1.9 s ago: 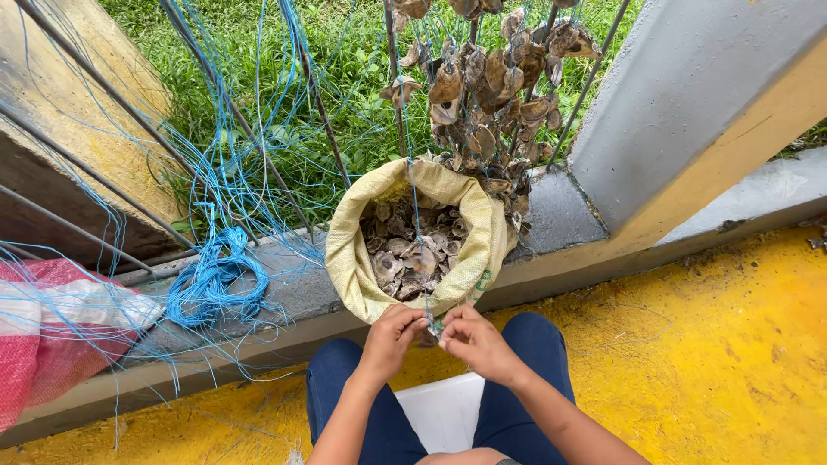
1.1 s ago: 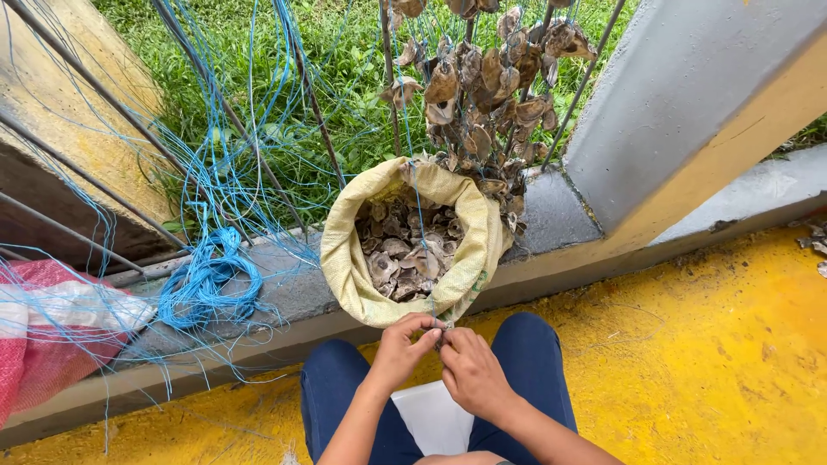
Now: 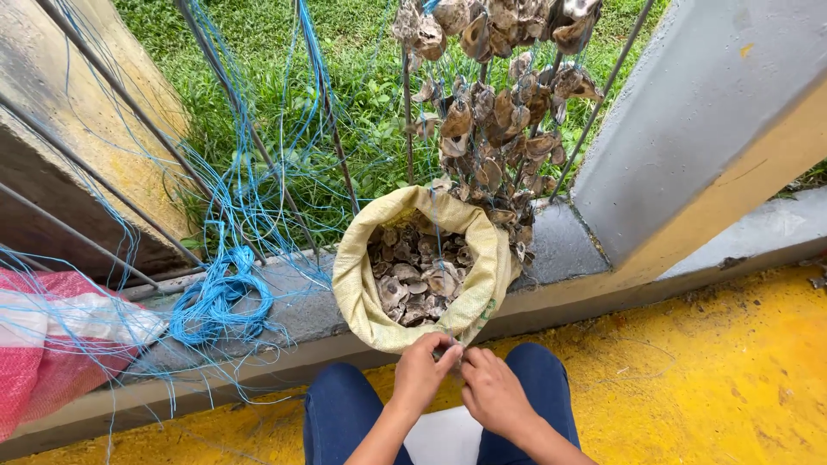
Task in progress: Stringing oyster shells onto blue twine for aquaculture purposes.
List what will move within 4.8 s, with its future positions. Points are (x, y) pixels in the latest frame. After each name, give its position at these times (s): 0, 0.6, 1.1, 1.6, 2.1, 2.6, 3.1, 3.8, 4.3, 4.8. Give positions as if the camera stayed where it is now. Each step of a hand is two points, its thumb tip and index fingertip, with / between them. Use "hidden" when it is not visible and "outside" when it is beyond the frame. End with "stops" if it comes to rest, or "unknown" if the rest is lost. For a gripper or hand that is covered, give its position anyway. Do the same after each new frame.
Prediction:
blue twine strung with oyster shells: (435, 220) (504, 197) (479, 176) hidden hidden hidden hidden hidden hidden hidden
strand of blue twine: hidden hidden (353, 98) (391, 131) (322, 111) (394, 110) (389, 120) (450, 245) (398, 265) (400, 254)
left hand: (458, 349)/(451, 344) (368, 166)/(362, 141) (331, 152)/(348, 146) (393, 186)/(401, 179) (301, 166)/(309, 157) (398, 197)/(397, 185) (350, 162)/(331, 145) (357, 282)/(355, 273) (342, 246)/(353, 239) (415, 263)/(427, 270)
right hand: (466, 388)/(466, 375) (571, 273)/(577, 271) (495, 212)/(499, 196) (420, 92)/(420, 62) (427, 81)/(393, 39) (405, 102)/(398, 99) (392, 122)/(388, 122) (514, 188)/(502, 186) (417, 301)/(414, 316) (454, 244)/(437, 246)

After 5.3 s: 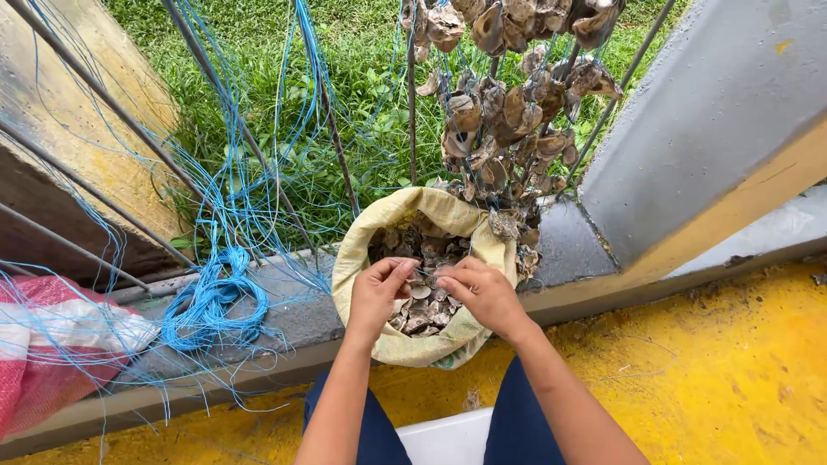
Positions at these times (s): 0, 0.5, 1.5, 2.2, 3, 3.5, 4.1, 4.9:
strand of blue twine: (426, 274) (461, 250) (464, 260) (459, 261) (454, 266) (449, 269) (461, 248) (448, 262)
pale oyster shell: hidden hidden hidden (424, 259) (438, 273) (445, 270) (474, 210) (437, 208)
left hand: (407, 265)/(416, 265) (432, 258)/(433, 253) (460, 297)/(449, 273) (406, 263)/(428, 261) (434, 283)/(437, 268) (441, 283)/(447, 274) (331, 340)/(342, 349) (442, 233)/(447, 215)
right hand: (442, 285)/(438, 273) (480, 257)/(482, 253) (475, 266)/(476, 262) (464, 270)/(464, 261) (458, 274)/(458, 267) (458, 273)/(456, 270) (486, 221)/(483, 214) (449, 209)/(441, 196)

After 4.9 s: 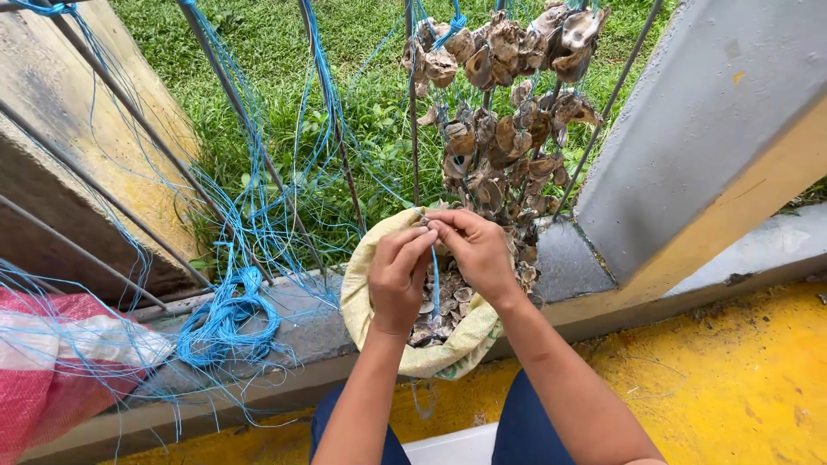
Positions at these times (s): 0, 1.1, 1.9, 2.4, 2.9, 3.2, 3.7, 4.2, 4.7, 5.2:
strand of blue twine: (435, 274) (417, 202) (427, 98) (421, 50) (426, 20) (428, 20) (432, 16) (441, 55) (420, 66) (420, 25)
pale oyster shell: (425, 225) (417, 57) (422, 55) (432, 65) (425, 57) stops
left hand: (429, 246)/(432, 230) (372, 287)/(378, 284) (420, 99)/(416, 66) (407, 29)/(409, 28) (423, 6)/outside (429, 7)/(431, 5) (429, 7)/(427, 9) (416, 3)/(422, 9) (423, 10)/(420, 8) (421, 12)/(420, 8)
right hand: (436, 226)/(429, 214) (423, 43)/(424, 41) (420, 40)/(419, 44) (430, 37)/(428, 43) (430, 28)/(438, 21) (435, 18)/(440, 15) (435, 10)/(443, 12) (434, 6)/(435, 4) (434, 18)/(439, 27) (422, 30)/(430, 31)

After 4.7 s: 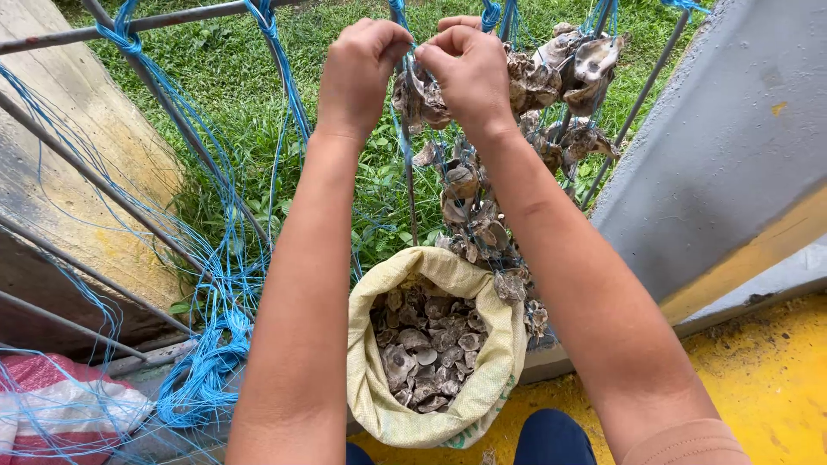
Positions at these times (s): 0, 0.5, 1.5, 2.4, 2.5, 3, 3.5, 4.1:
strand of blue twine: (406, 103) (404, 58) (471, 203) (451, 271) (449, 273) (425, 282) (422, 284) (419, 286)
left hand: (407, 42)/(403, 39) (404, 44)/(403, 39) (398, 47)/(401, 41) (400, 51)/(405, 45) (397, 46)/(403, 40) (400, 70)/(382, 42) (398, 71)/(383, 49) (365, 226)/(384, 234)
right hand: (420, 49)/(426, 59) (406, 64)/(416, 63) (520, 304)/(508, 306) (492, 421)/(486, 408) (486, 430)/(483, 416) (454, 421)/(451, 408) (445, 417)/(442, 405) (452, 383)/(442, 383)

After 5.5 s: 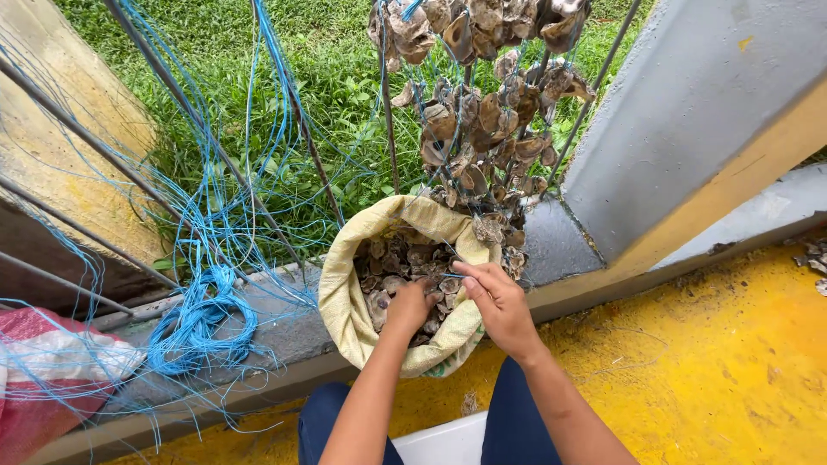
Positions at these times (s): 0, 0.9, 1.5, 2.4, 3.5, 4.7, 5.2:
strand of blue twine: (452, 265) (455, 290) (442, 294) (431, 295) (431, 252) (410, 254) (409, 241)
gray-brown oyster shell: hidden (417, 298) (419, 298) (435, 297) (431, 248) (413, 224) (410, 152)
left hand: (437, 299)/(431, 285) (400, 289)/(423, 299) (398, 290)/(423, 298) (422, 308)/(429, 298) (433, 363)/(430, 354) (396, 319)/(404, 312) (399, 318)/(407, 309)
right hand: (469, 282)/(457, 265) (460, 303)/(463, 297) (448, 306)/(449, 299) (441, 305)/(446, 293) (434, 250)/(437, 242) (415, 241)/(410, 227) (414, 139)/(409, 127)

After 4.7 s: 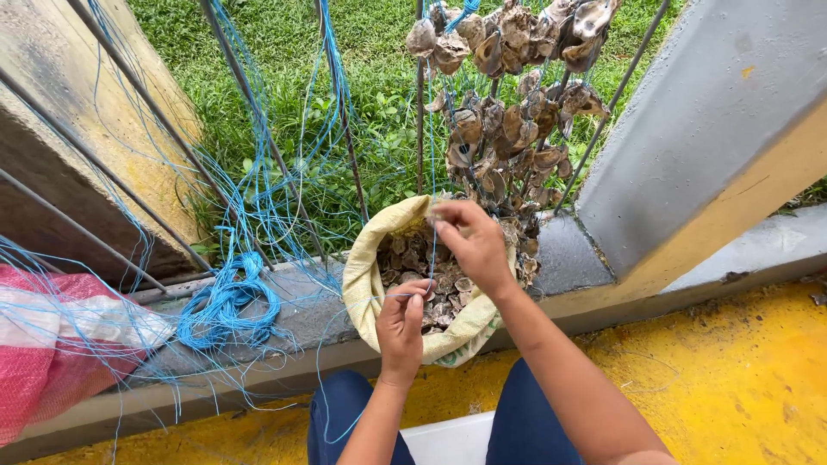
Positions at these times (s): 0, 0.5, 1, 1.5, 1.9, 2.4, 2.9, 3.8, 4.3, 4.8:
strand of blue twine: (433, 239) (433, 228) (441, 212) (428, 163) (440, 135) (452, 105) (451, 110) (494, 153) (482, 206) (469, 245)
gray-brown oyster shell: (438, 212) (440, 149) (443, 151) (447, 153) (447, 156) (446, 133) (457, 149) (428, 139) (447, 145) (451, 156)
left hand: (415, 298)/(423, 293) (417, 297)/(425, 291) (454, 270)/(440, 234) (435, 164)/(434, 147) (436, 121)/(437, 120) (443, 110)/(444, 105) (442, 112)/(441, 113) (425, 122)/(431, 111) (442, 125)/(452, 115) (446, 135)/(455, 129)
right hand: (438, 227)/(435, 215) (444, 137)/(441, 127) (445, 138)/(440, 136) (443, 140)/(442, 137) (447, 134)/(447, 133) (450, 127)/(458, 127) (455, 112)/(460, 107) (574, 181)/(567, 176) (546, 268)/(536, 273) (483, 311)/(473, 312)

